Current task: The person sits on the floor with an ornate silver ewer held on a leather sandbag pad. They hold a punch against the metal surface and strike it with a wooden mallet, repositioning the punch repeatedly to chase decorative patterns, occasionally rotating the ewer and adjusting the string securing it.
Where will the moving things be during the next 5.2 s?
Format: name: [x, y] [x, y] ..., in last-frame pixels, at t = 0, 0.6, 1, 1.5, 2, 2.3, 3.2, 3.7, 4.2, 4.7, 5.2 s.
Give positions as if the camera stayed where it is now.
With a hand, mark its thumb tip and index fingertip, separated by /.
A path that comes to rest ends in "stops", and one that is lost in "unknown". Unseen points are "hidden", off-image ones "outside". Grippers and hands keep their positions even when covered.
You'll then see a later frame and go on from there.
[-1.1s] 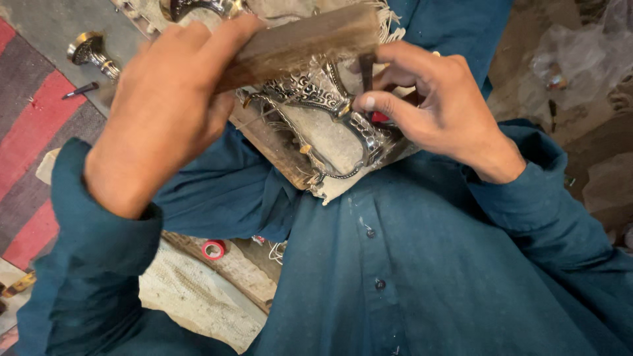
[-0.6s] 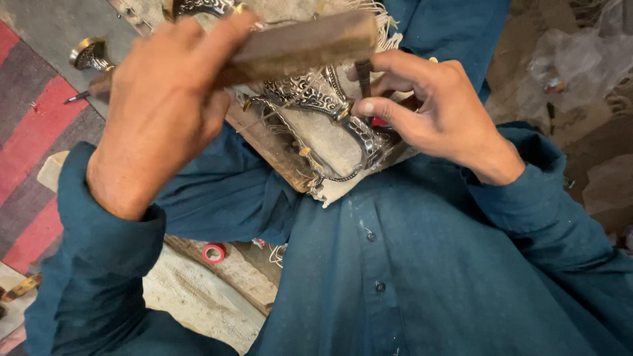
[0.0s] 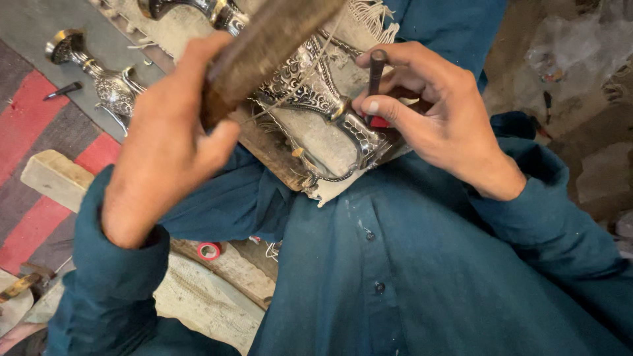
wooden mallet: [255, 54] [246, 56] [247, 55] [241, 44] [231, 57] [233, 30] [232, 41] [238, 68] [227, 51] [208, 60] [158, 226]
dark metal punch: [375, 81] [376, 82] [376, 81] [374, 83] [372, 85] [371, 86] [374, 84] [371, 86] [370, 84] [380, 84] [352, 89]
left hand: [227, 116]/[218, 44] [217, 106]/[225, 19] [223, 98]/[249, 6] [220, 90]/[243, 1] [217, 92]/[232, 0] [216, 90]/outside [228, 99]/outside [215, 88]/[242, 5] [211, 88]/[229, 10] [182, 96]/[194, 17] [249, 179]/[198, 181]
right hand: [370, 101]/[368, 58] [371, 104]/[374, 61] [372, 104]/[375, 63] [373, 104]/[374, 61] [369, 105]/[367, 65] [370, 107]/[369, 65] [368, 102]/[376, 64] [368, 106]/[372, 69] [367, 107]/[368, 68] [377, 99]/[376, 67] [356, 111]/[349, 70]

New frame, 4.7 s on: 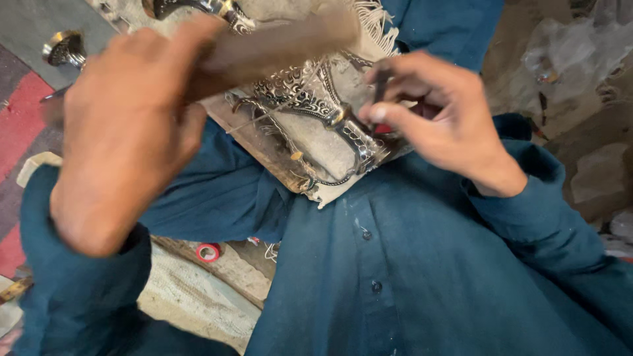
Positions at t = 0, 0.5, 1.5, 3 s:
wooden mallet: [213, 67] [162, 228] [243, 125] [228, 104]
dark metal punch: [380, 91] [353, 95] [371, 115] [366, 116]
left hand: [187, 102]/[200, 27] [251, 182]/[201, 184] [220, 163]/[206, 122] [202, 134]/[206, 106]
right hand: [377, 105]/[376, 74] [356, 117]/[350, 77] [365, 124]/[377, 99] [361, 128]/[364, 96]

